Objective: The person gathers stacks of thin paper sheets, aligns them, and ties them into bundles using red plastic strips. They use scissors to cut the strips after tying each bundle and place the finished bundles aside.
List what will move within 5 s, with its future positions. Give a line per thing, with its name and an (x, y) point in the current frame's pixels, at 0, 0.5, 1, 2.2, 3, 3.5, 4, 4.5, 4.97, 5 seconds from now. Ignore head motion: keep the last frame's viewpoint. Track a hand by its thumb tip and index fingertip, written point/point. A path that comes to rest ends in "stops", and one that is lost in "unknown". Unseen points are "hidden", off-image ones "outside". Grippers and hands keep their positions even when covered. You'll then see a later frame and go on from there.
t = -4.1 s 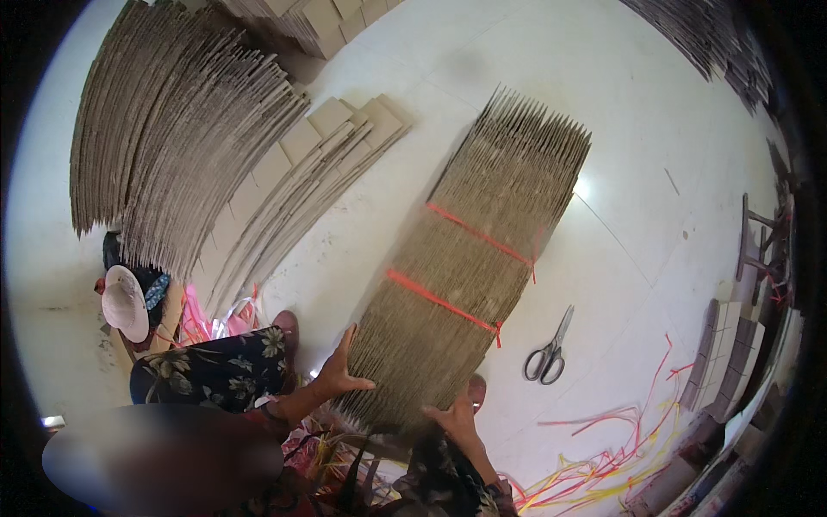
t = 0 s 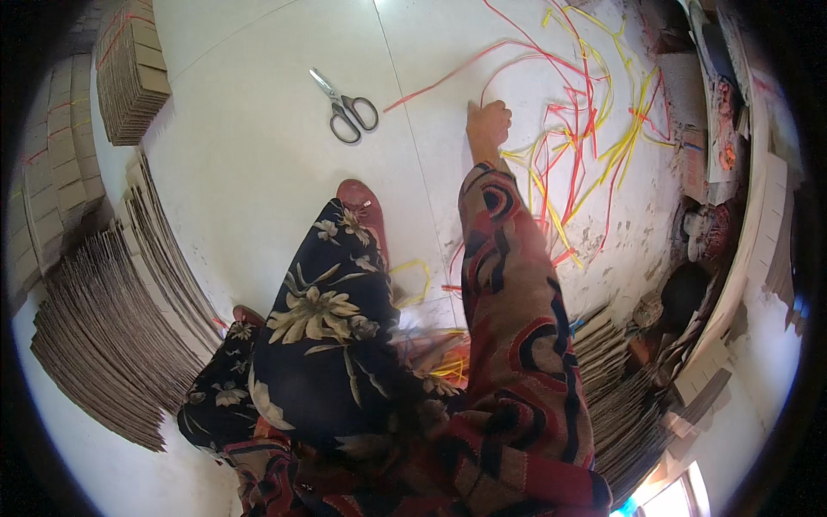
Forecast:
red plastic strip: (523, 58) (440, 30) (239, 230) (315, 466) (222, 488) (301, 477) (230, 477) (231, 471) (225, 474) (225, 476)
red plastic strip: hidden hidden hidden hidden hidden hidden hidden (314, 415) outside outside
right hand: (476, 108)/(492, 106) (409, 139)/(411, 136) (307, 371)/(279, 351) (766, 221)/(758, 216) (240, 499)/(205, 466) (280, 473)/(290, 472) (250, 475)/(256, 474) (245, 474)/(256, 476) stops

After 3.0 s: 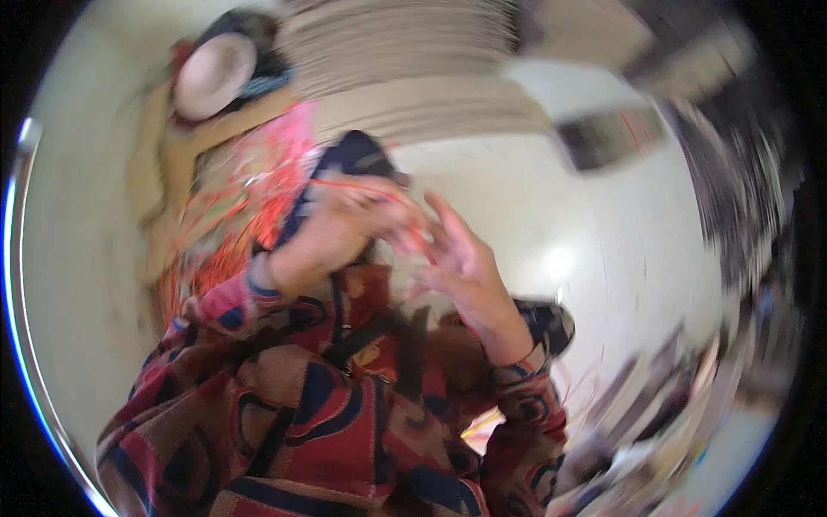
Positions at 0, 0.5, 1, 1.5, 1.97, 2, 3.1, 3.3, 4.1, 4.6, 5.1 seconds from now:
red plastic strip: (401, 213) (339, 303) (364, 202) (348, 189) (357, 185) (354, 184) (581, 280) (589, 302) (405, 198) (295, 175) (375, 154)
red plastic strip: hidden hidden hidden (260, 233) (119, 234) (110, 237) (207, 271) (417, 246) (304, 136) (289, 223) (279, 244)
left hand: (399, 200)/(410, 216) (196, 237)/(203, 237) (223, 273)/(223, 270) (252, 245)/(254, 239) (72, 170)/(76, 151) (64, 168)/(67, 147) (89, 276)/(91, 272) (79, 265)/(85, 268) (324, 143)/(356, 139) (217, 87)/(236, 87) (275, 118)/(303, 121)
right hand: (421, 268)/(434, 201) (352, 278)/(345, 287) (345, 225)/(335, 230) (348, 217)/(337, 231) (358, 213)/(344, 227) (355, 213)/(341, 227) (690, 231)/(689, 227) (689, 256)/(687, 256) (393, 216)/(376, 245) (489, 254)/(469, 271) (449, 194)/(461, 184)

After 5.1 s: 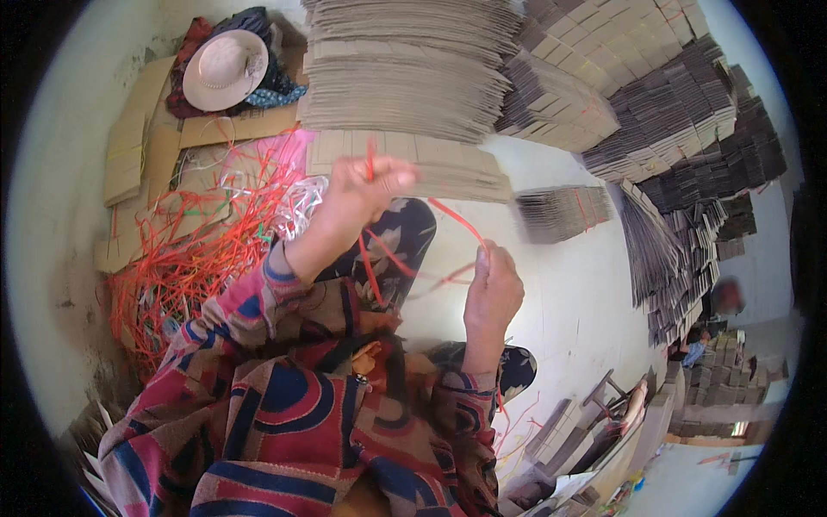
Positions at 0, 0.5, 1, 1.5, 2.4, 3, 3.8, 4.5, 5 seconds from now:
red plastic strip: (452, 216) (505, 323) (504, 356) (421, 218) (577, 351) (465, 262) (477, 287) (456, 300) (466, 260)
red plastic strip: (370, 271) (408, 183) (410, 177) (412, 172) (601, 335) (434, 254) (475, 281) (458, 286) (475, 266)
left hand: (400, 166)/(412, 175) (440, 205)/(446, 222) (442, 196)/(450, 218) (362, 51)/(377, 90) (541, 154)/(543, 168) (396, 115)/(399, 121) (458, 194)/(454, 198) (418, 223)/(419, 196) (433, 197)/(440, 190)
right hand: (487, 253)/(490, 247) (422, 249)/(412, 246) (415, 249)/(394, 258) (458, 263)/(450, 281) outside (485, 367)/(489, 367) (491, 392)/(482, 405) (490, 413)/(498, 414) (493, 345)/(505, 335)

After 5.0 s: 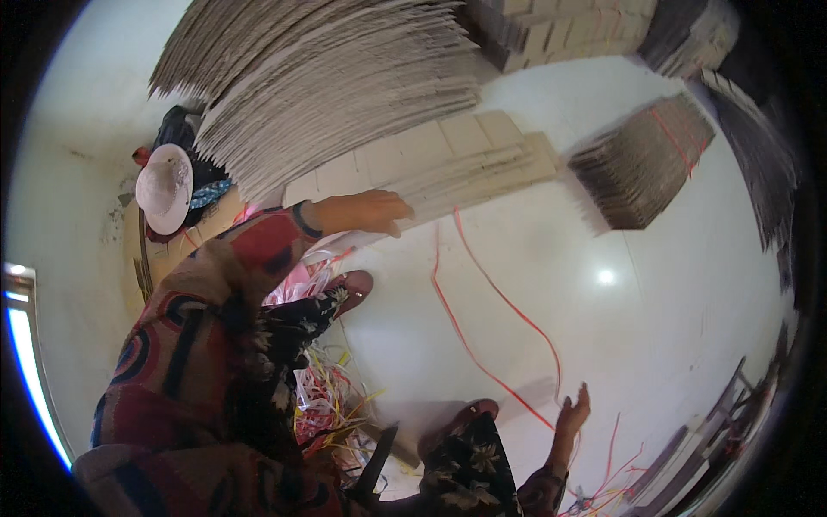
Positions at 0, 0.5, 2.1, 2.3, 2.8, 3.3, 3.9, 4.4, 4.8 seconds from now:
untied stack of cardboard sheets: (342, 116) (342, 116) (302, 113) (300, 112) (293, 112) (302, 101) (322, 112) (481, 238) (534, 357)
left hand: (390, 239)/(404, 220) (290, 187)/(287, 170) (300, 149)/(304, 149) (293, 140)/(296, 142) (283, 140)/(290, 140) (274, 43)/(268, 27) (275, 144)/(267, 89) (406, 161)/(441, 35) (488, 343)/(517, 287)
right hand: (563, 400)/(581, 382) (404, 200)/(405, 189) (347, 107)/(349, 118) (347, 109)/(351, 116) (338, 106)/(339, 113) (338, 109)/(340, 108) (353, 135)/(354, 127) (623, 238)/(625, 211) (551, 379)/(556, 372)

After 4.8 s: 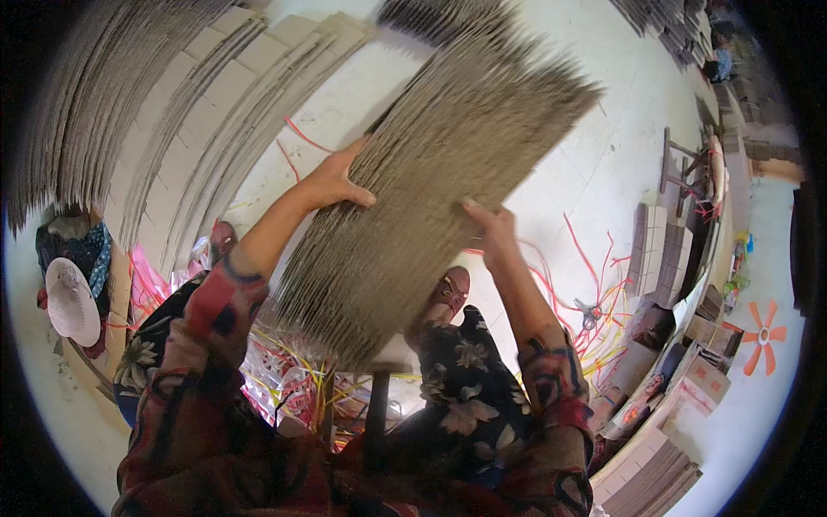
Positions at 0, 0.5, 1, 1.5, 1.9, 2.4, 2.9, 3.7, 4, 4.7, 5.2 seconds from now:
untied stack of cardboard sheets: (426, 187) (441, 195) (452, 211) (462, 209) (458, 211) (464, 213) stops
left hand: (378, 203)/(379, 139) (396, 226)/(379, 160) (408, 251)/(394, 181) (411, 247)/(397, 181) (379, 211)/(379, 174) (385, 222)/(393, 185) (385, 200)/(393, 168) (388, 199)/(388, 164) (382, 203)/(380, 167) (390, 217)/(394, 189) (412, 250)/(395, 185)
right hand: (469, 207)/(473, 201) (467, 215)/(472, 203) (478, 243)/(479, 232) (421, 231)/(434, 184) (420, 233)/(428, 189) (419, 231)/(428, 189) (420, 233)/(429, 188) (419, 232)/(430, 189) (420, 232)/(431, 190) (419, 232)/(429, 187) (420, 224)/(426, 186)

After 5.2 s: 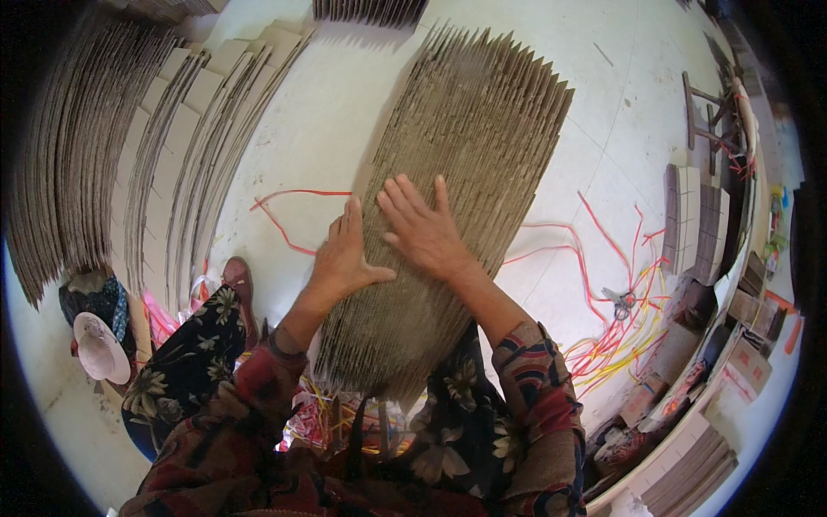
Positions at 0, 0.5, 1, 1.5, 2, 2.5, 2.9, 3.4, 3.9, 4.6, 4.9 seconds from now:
untied stack of cardboard sheets: (442, 211) (436, 208) (428, 209) (426, 212) (424, 214) (425, 215) (427, 212) (422, 216) (429, 217) (425, 221) (422, 223)
left hand: (386, 268)/(353, 199) (394, 267)/(353, 189) (382, 262)/(344, 185) stops
right hand: (389, 238)/(386, 194) (387, 237)/(390, 189) (433, 232)/(440, 196) (443, 230)/(435, 199) (435, 235)/(442, 192) (435, 222)/(441, 202) (429, 228)/(432, 207) (489, 250)/(506, 233) (478, 252)/(474, 239) (492, 240)/(496, 227) (464, 248)/(464, 227)

